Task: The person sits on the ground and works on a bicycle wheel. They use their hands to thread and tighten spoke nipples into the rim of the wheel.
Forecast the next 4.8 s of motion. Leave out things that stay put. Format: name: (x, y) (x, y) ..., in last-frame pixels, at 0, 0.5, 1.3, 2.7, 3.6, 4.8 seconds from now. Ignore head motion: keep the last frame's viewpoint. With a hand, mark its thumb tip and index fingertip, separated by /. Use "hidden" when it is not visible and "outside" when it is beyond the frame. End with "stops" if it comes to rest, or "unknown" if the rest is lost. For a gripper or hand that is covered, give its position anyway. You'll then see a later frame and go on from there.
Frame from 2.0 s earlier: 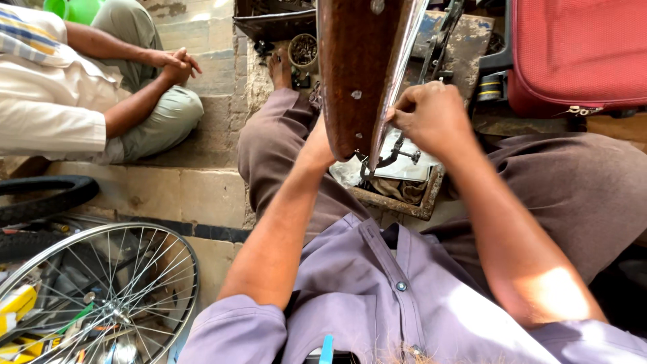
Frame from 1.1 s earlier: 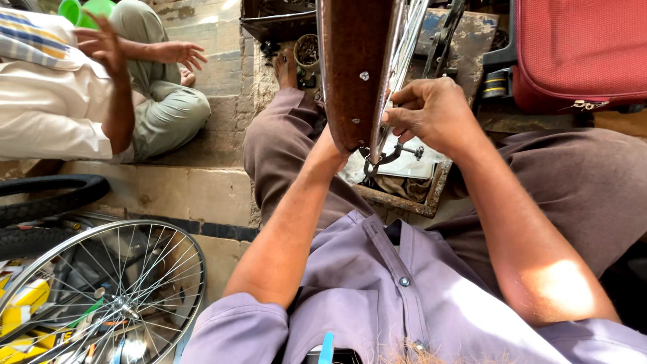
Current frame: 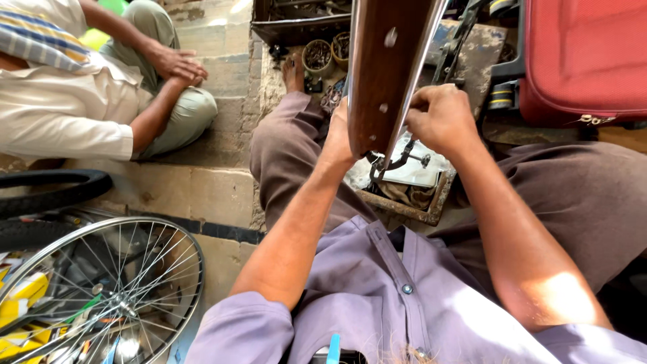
bicycle wheel with rusty rim bed: (390, 66) (388, 64) (374, 68) (392, 71) (394, 68) (405, 43)
right hand: (414, 108)/(411, 100) (397, 121)/(389, 104) (404, 115)/(388, 100) (405, 115)/(397, 101) (400, 108)/(393, 95) (396, 107)/(396, 95)

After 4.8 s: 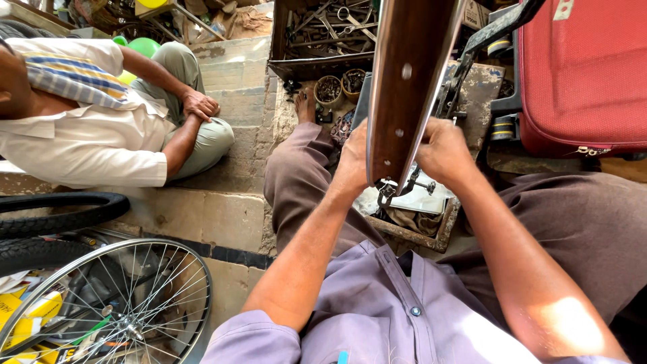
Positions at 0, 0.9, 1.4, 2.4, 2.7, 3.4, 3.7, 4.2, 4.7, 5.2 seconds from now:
bicycle wheel with rusty rim bed: (408, 81) (405, 89) (391, 96) (401, 98) (411, 100) (395, 96) (396, 91) (405, 86) (412, 84) (419, 87)
left hand: (402, 145)/(393, 129) (394, 144)/(396, 136) (391, 136)/(387, 124) (393, 140)/(395, 138) (396, 134)/(396, 132) (377, 118)/(393, 125) (400, 151)/(398, 137) (394, 151)/(392, 145) (400, 142)/(391, 130) (393, 138)/(390, 136)
right hand: (400, 137)/(401, 126) (403, 151)/(405, 140) (417, 122)/(415, 110) (423, 155)/(404, 135) (412, 150)/(416, 146) (430, 130)/(431, 120) (406, 145)/(395, 140) (403, 155)/(405, 144) (402, 146)/(404, 143) (410, 149)/(409, 142)

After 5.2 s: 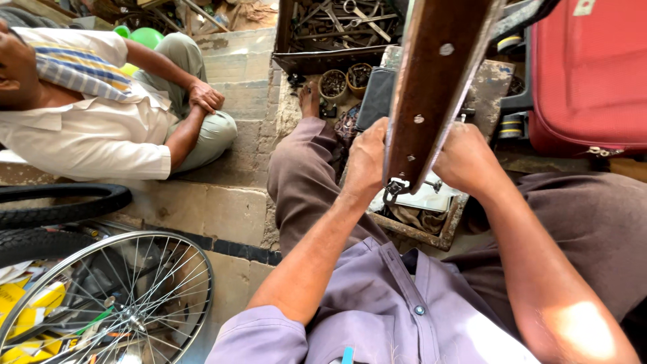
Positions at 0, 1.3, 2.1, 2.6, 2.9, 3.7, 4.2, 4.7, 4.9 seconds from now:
bicycle wheel with rusty rim bed: (433, 86) (434, 87) (407, 86) (407, 90) (411, 90) (419, 91) (409, 89) stops
left hand: (405, 138)/(402, 135) (428, 146)/(422, 130) (410, 149)/(402, 130) (405, 146)/(407, 128) (403, 146)/(404, 132) (419, 140)/(419, 124) (411, 149)/(412, 136) (413, 142)/(412, 125) (412, 152)/(405, 122)
right hand: (421, 149)/(420, 141) (430, 130)/(431, 127) (420, 149)/(411, 131) (419, 139)/(415, 130) (414, 144)/(417, 125) (429, 124)/(431, 120) (420, 149)/(427, 141) (419, 148)/(410, 137) (439, 121)/(445, 104)

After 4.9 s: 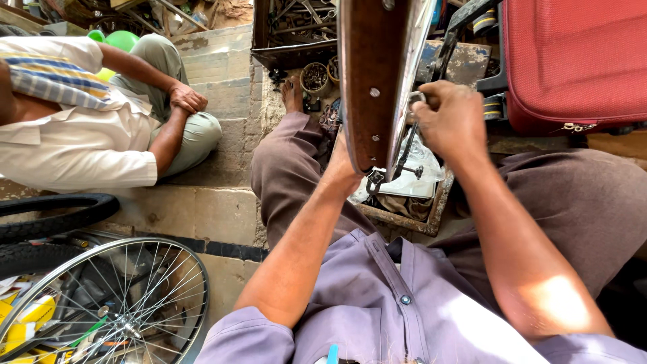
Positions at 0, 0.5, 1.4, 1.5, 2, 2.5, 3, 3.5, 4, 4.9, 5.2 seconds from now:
bicycle wheel with rusty rim bed: (380, 79) (378, 80) (374, 80) (375, 82) (378, 87) (376, 90) (377, 88) (368, 76) (371, 77) (403, 65) (395, 60)
small metal spoke wrench: (416, 101) (411, 110) (401, 128) (401, 126) (403, 128) (408, 121) (412, 114) hidden hidden hidden hidden
left hand: (390, 142)/(381, 112) (384, 138)/(382, 123) (386, 137)/(387, 117) (389, 137)/(393, 118) (387, 139)/(385, 123) (389, 144)/(389, 133) (383, 142)/(377, 117) (381, 140)/(386, 124) (367, 132)/(366, 114) (391, 136)/(399, 136) (388, 138)/(392, 136)
right hand: (416, 110)/(420, 92) (391, 135)/(394, 120) (399, 135)/(400, 124) (401, 137)/(411, 125) (404, 130)/(397, 122) (400, 140)/(399, 131) (419, 115)/(421, 106) (399, 137)/(407, 126) (398, 130)/(402, 124) (401, 137)/(409, 126) (399, 150)/(398, 143)

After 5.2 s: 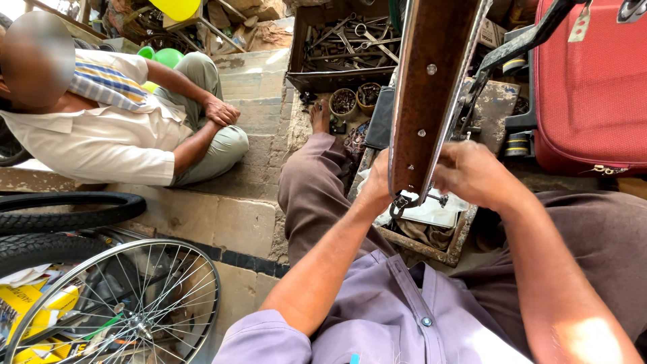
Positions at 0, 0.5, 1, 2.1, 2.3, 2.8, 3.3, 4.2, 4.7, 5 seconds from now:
bicycle wheel with rusty rim bed: (431, 89) (437, 92) (415, 92) (408, 96) (413, 96) (408, 102) (410, 104) (418, 109) (403, 106) (401, 106)
left hand: (418, 161)/(421, 159) (425, 156)/(419, 139) (414, 157)/(413, 138) (415, 167)/(414, 149) (418, 166)/(417, 150) (415, 160)/(412, 146) (422, 167)/(420, 142) (438, 155)/(436, 143) (427, 158)/(429, 151) (433, 157)/(425, 153)
right hand: (428, 174)/(426, 167) (426, 178)/(420, 166) (439, 158)/(437, 147) (426, 167)/(429, 155) (435, 158)/(426, 146) (431, 157)/(426, 145) (428, 170)/(428, 158) (441, 177)/(433, 158) (429, 167)/(422, 151) (435, 174)/(426, 150)

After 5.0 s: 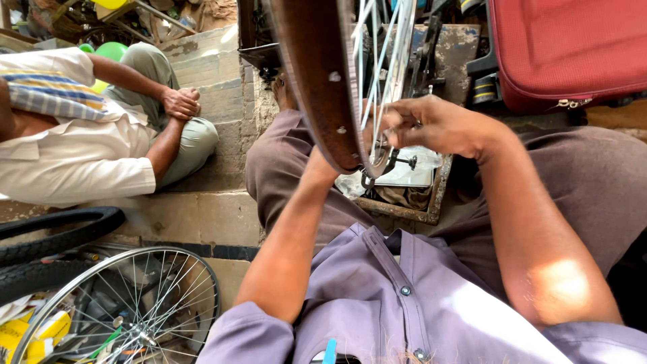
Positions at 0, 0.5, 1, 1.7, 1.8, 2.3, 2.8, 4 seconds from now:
small metal spoke wrench: (386, 132) (388, 132) (388, 136) (393, 120) (410, 93) (387, 122) (385, 126) (389, 128)
left hand: (383, 125)/(377, 122) (382, 121)/(379, 121) (388, 125)/(381, 121) (379, 119)/(385, 97) (380, 124)/(388, 96) (374, 105)/(388, 108) (374, 111)/(380, 107) (365, 96)/(384, 107)
right hand: (391, 142)/(380, 119) (389, 145)/(374, 122) (399, 137)/(394, 123) (400, 117)/(396, 103) (413, 103)/(415, 86) (388, 133)/(390, 116) (390, 127)/(391, 117) (396, 134)/(388, 116)

